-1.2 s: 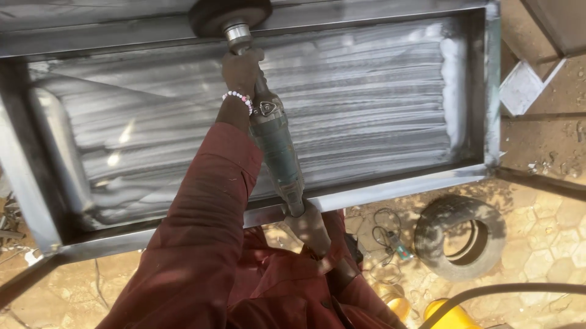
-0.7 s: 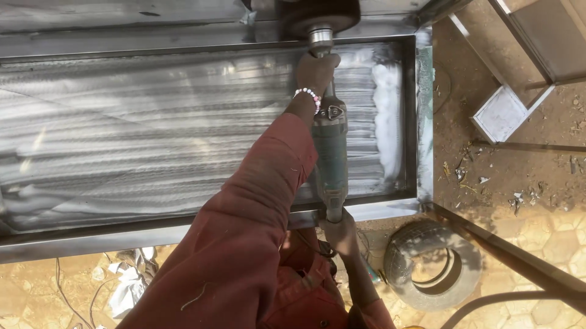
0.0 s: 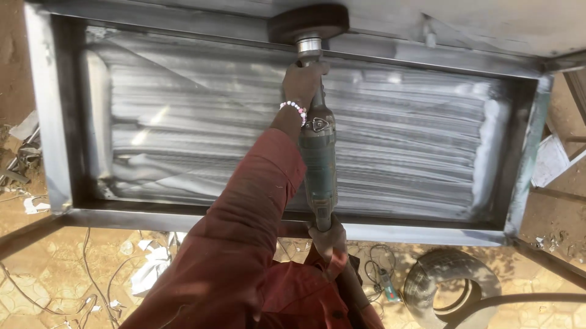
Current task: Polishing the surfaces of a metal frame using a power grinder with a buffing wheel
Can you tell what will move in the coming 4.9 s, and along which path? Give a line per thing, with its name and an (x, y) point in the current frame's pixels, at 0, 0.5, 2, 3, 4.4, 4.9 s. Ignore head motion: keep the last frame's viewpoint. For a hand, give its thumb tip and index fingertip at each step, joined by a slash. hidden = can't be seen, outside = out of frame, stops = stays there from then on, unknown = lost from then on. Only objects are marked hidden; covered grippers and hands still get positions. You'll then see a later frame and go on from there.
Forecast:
teal power grinder with buffing wheel: (318, 131) (178, 111) (183, 111) (365, 140) (478, 150) (476, 150)
left hand: (324, 70)/(319, 71) (172, 46)/(169, 44) (182, 41)/(173, 42) (373, 83)/(363, 79) (511, 98)/(496, 99) (512, 97)/(483, 89)
right hand: (308, 224)/(316, 218) (195, 218)/(204, 213) (199, 222)/(200, 215) (350, 241)/(350, 229) (438, 236)/(441, 235) (437, 237)/(438, 230)

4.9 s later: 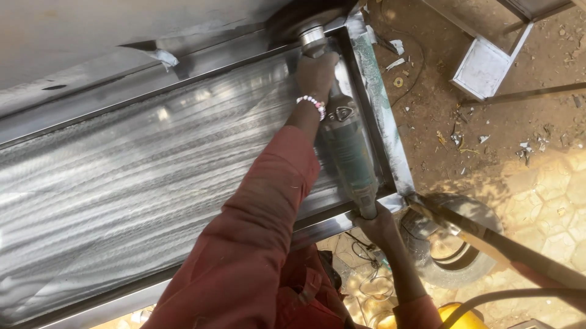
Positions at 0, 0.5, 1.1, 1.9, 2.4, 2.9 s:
teal power grinder with buffing wheel: (342, 122) (229, 159) (315, 131) (230, 163) (293, 160) (227, 274)
left hand: (335, 59)/(318, 59) (223, 98)/(210, 93) (300, 77)/(296, 77) (209, 101)/(196, 101) (270, 114)/(262, 110) (164, 259)/(162, 264)
right hand: (350, 223)/(355, 212) (281, 242)/(289, 224) (327, 227)/(332, 223) (265, 260)/(271, 239) (345, 257)/(347, 251) (327, 263)/(318, 244)

